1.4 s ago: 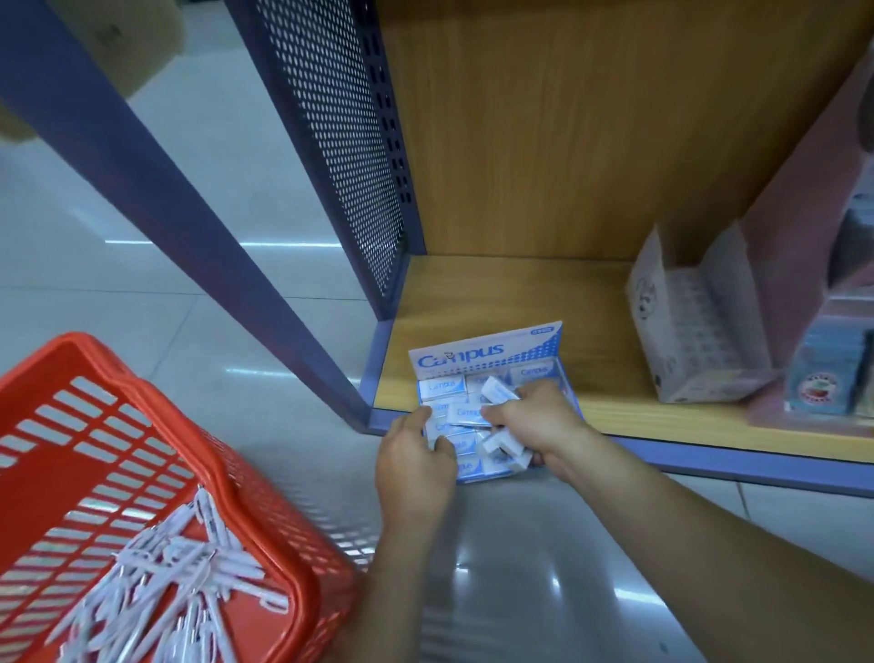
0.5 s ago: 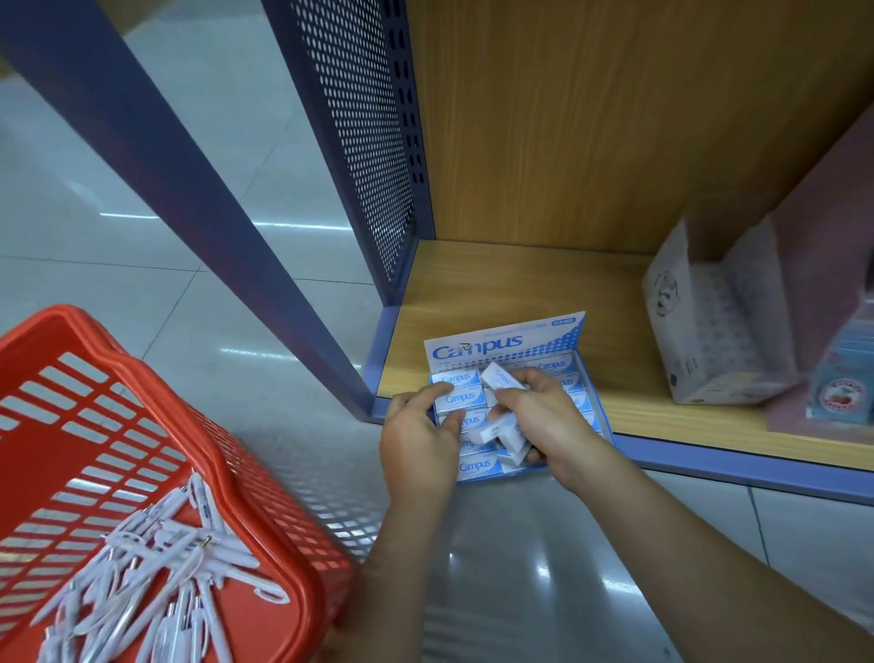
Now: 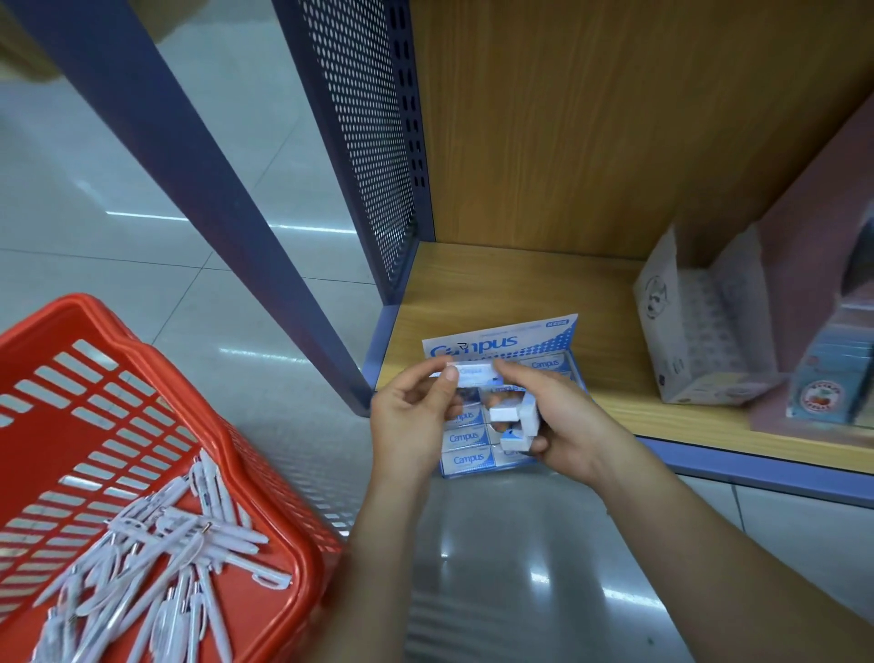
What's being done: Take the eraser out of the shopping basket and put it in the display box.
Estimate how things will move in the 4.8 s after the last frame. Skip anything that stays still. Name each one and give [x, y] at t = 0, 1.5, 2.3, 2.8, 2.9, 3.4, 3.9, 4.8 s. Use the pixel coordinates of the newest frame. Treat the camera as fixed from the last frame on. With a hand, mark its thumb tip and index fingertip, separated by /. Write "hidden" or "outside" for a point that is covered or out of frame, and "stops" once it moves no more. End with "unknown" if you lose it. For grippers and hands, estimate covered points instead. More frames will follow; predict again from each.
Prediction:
blue and white Campus eraser: [474, 375] [505, 403] [461, 421] [459, 416] [459, 414] hidden hidden hidden
blue and white Campus eraser: [503, 413] [536, 433] [503, 451] [508, 441] [510, 437] [497, 410] [501, 381] [487, 401]
blue and white Campus eraser: [515, 442] [537, 449] hidden hidden hidden [506, 423] [514, 401] [544, 435]
blue and white Campus eraser: [529, 413] [558, 441] [521, 456] [528, 449] [530, 445] [524, 431] [532, 430] [569, 448]
left hand: [454, 371]/[454, 360] [488, 391]/[488, 387] [435, 405]/[434, 409] [463, 424]/[451, 402] [462, 420]/[449, 397] [495, 385]/[492, 402] [488, 389]/[489, 395] [473, 412]/[465, 391]
right hand: [486, 367]/[475, 381] [503, 394]/[504, 390] [485, 429]/[482, 419] [489, 415]/[486, 405] [493, 411]/[486, 400] [494, 400]/[487, 374] [528, 346]/[491, 361] [501, 400]/[500, 393]

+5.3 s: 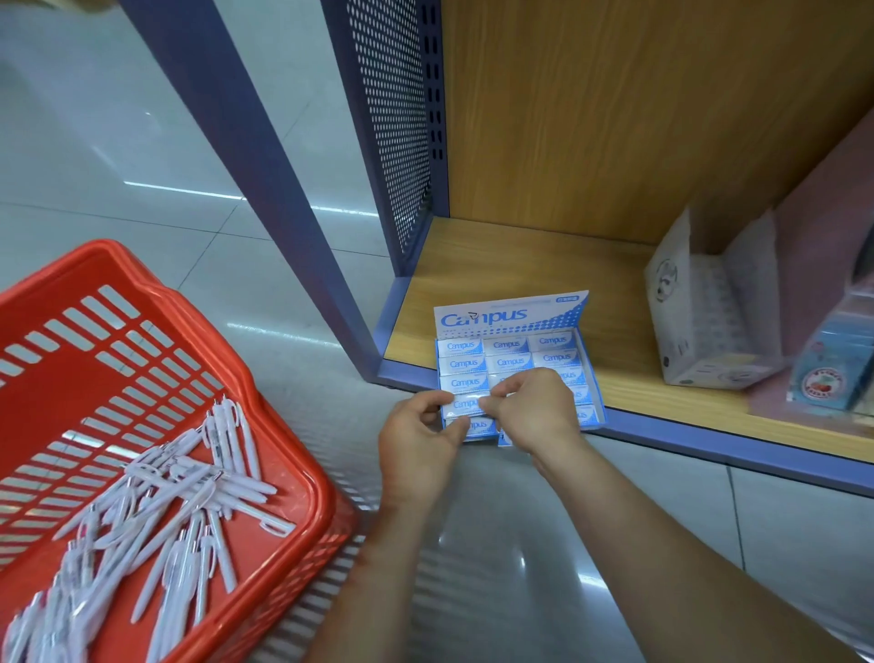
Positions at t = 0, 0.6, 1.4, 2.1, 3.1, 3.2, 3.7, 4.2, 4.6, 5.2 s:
blue and white Campus eraser: [505, 439] [513, 414] [492, 387] [489, 399] [469, 427] [470, 425] [475, 424] hidden hidden hidden
blue and white Campus eraser: [553, 423] [533, 431] [573, 436] [545, 446] hidden hidden [540, 417] [514, 392] [510, 384] [513, 371]
left hand: [468, 417]/[455, 396] [463, 414]/[456, 394] [490, 412]/[481, 376] [470, 387]/[469, 400] [472, 441]/[457, 410] [470, 445]/[459, 407] [452, 434]/[461, 408] [503, 409]/[499, 391] [498, 404]/[495, 387] [495, 381]/[494, 368]
right hand: [478, 395]/[489, 397] [509, 394]/[495, 395] [499, 376]/[499, 373] [485, 381]/[467, 403] [488, 414]/[492, 400] [498, 410]/[499, 395] [529, 380]/[522, 373] [527, 362]/[523, 365] [524, 378]/[526, 361] [520, 370]/[526, 355]

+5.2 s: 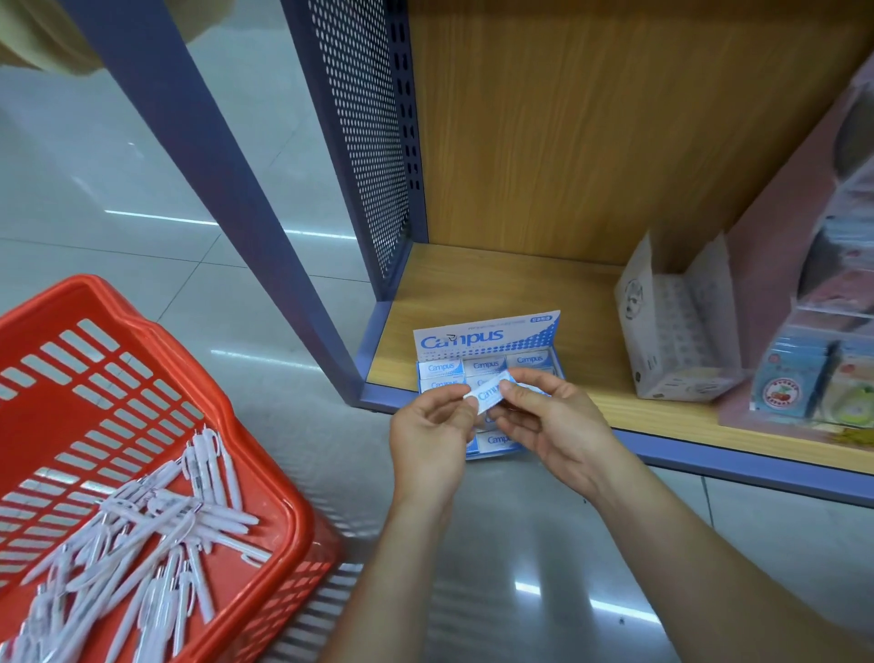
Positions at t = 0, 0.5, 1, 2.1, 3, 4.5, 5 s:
blue Campus eraser display box: [490, 373] [491, 384] [491, 381] hidden [512, 384] stops
blue and white Campus eraser: [490, 391] [509, 378] hidden hidden hidden hidden hidden
left hand: [473, 401]/[471, 389] [456, 406]/[433, 367] [456, 402]/[429, 363] outside outside outside outside
right hand: [496, 389]/[502, 375] [507, 369]/[508, 363] [511, 379]/[490, 382] outside outside outside outside

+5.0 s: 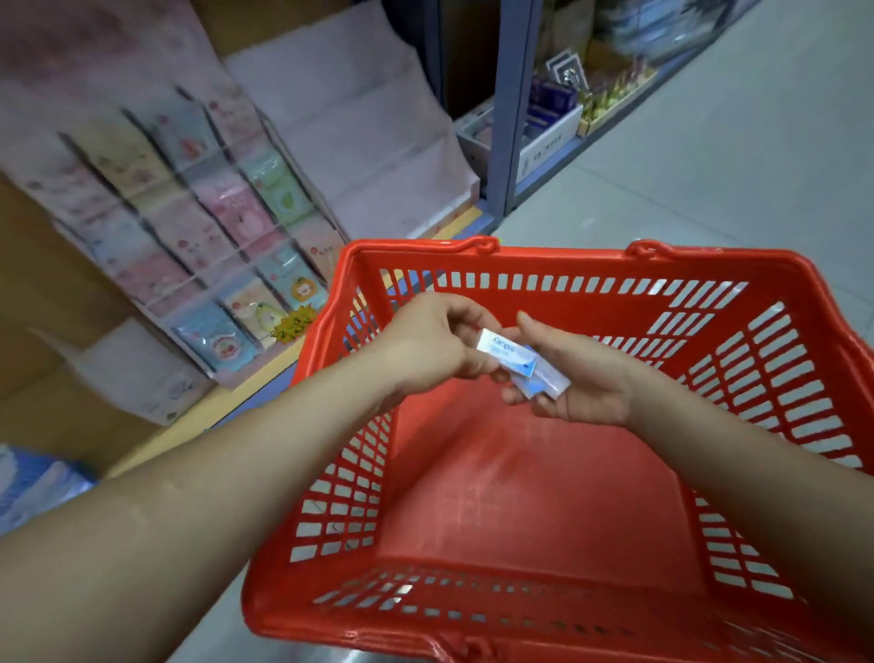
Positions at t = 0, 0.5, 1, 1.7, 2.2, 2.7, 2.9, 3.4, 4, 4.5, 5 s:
blue Campus eraser display box: [30, 485] [30, 485] [30, 485] [29, 546] [9, 560] outside outside outside outside outside outside
blue and white Campus eraser: [505, 351] [113, 300] outside outside outside outside outside outside outside stops
blue and white Campus eraser: [546, 376] [131, 253] outside [17, 507] [2, 524] outside outside [13, 522] outside outside outside
blue and white Campus eraser: [527, 385] [144, 302] [60, 427] [0, 517] outside outside outside outside outside outside outside
left hand: [489, 369]/[500, 340] [101, 334]/[84, 300] outside outside outside outside outside outside outside outside outside
right hand: [510, 324]/[487, 345] [140, 292]/[117, 248] outside [5, 532]/[17, 527] [10, 550]/[8, 542] outside outside [7, 537]/[15, 539] outside outside outside

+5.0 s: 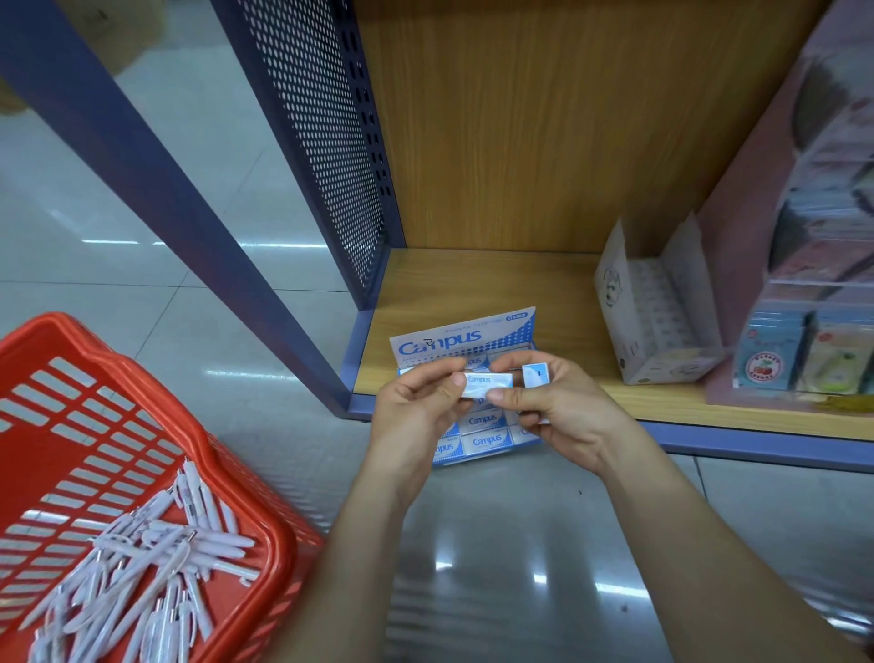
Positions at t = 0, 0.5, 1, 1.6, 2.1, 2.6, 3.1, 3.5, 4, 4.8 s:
blue and white Campus eraser: [485, 384] [478, 394] [480, 401] [475, 399] stops
blue and white Campus eraser: [537, 379] [539, 391] [542, 389] [517, 395] [492, 380] [480, 388] [483, 411] [477, 419] [479, 420] [444, 329]
left hand: [461, 373]/[467, 361] [459, 385]/[457, 385] [446, 393]/[450, 408] [466, 411]/[429, 394] [449, 374]/[448, 381] [478, 401]/[471, 375] [427, 418]/[413, 396] [432, 429]/[405, 394] [466, 469]/[418, 388] [452, 440]/[418, 408]
right hand: [484, 403]/[489, 373] [491, 419]/[486, 387] [500, 396]/[511, 392] [508, 402]/[496, 396] [495, 380]/[491, 364] [496, 383]/[492, 367] [497, 408]/[506, 403] [498, 414]/[502, 417] [505, 414]/[508, 394] [548, 394]/[547, 410]

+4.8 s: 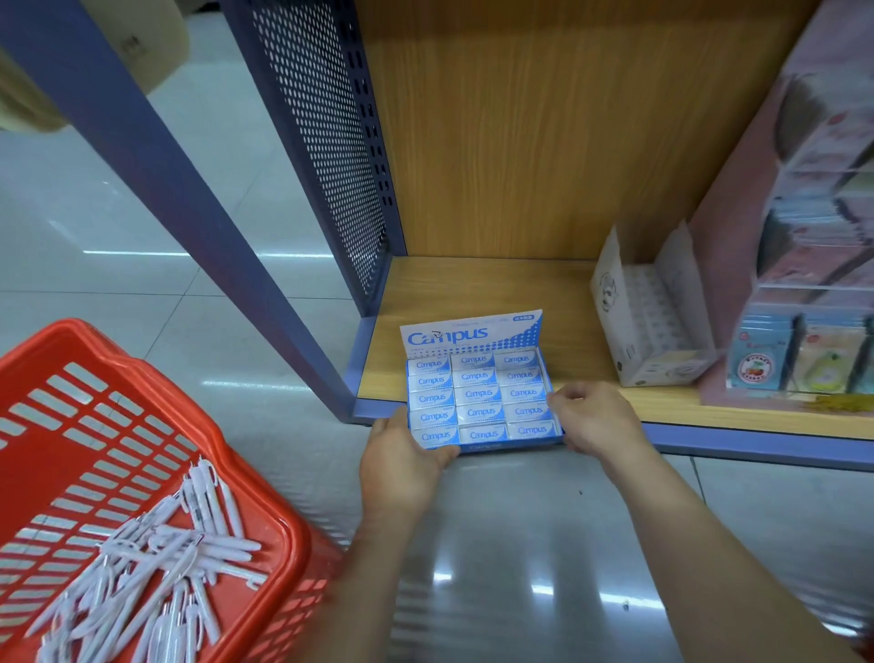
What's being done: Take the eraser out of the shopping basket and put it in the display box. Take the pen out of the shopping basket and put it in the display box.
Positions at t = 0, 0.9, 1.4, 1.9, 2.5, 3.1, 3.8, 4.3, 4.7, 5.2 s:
blue Campus eraser display box: [478, 383] [447, 323] [448, 315] [445, 300] stops
red shopping basket: [127, 503] [127, 503] [127, 503] [127, 503] [127, 503] [127, 503] outside outside outside outside
bunch of white pens: [148, 563] [148, 563] [148, 563] [148, 563] [148, 563] [148, 563] [148, 563] [148, 563] [186, 624] [214, 616]
left hand: [455, 442]/[422, 411] [408, 395]/[389, 368] [415, 370]/[386, 357] [422, 354]/[409, 322] [551, 394]/[563, 353] [271, 438]/[233, 422] outside [80, 640]/[111, 579] [156, 641]/[113, 603] [177, 619]/[163, 608]
right hand: [548, 396]/[547, 412] [513, 364]/[511, 356] [495, 384]/[495, 346] [573, 354]/[535, 318] [616, 417]/[570, 359] [318, 443]/[282, 426] [284, 586]/[221, 426] [147, 615]/[160, 514] [209, 580]/[248, 509] [267, 594]/[280, 567]

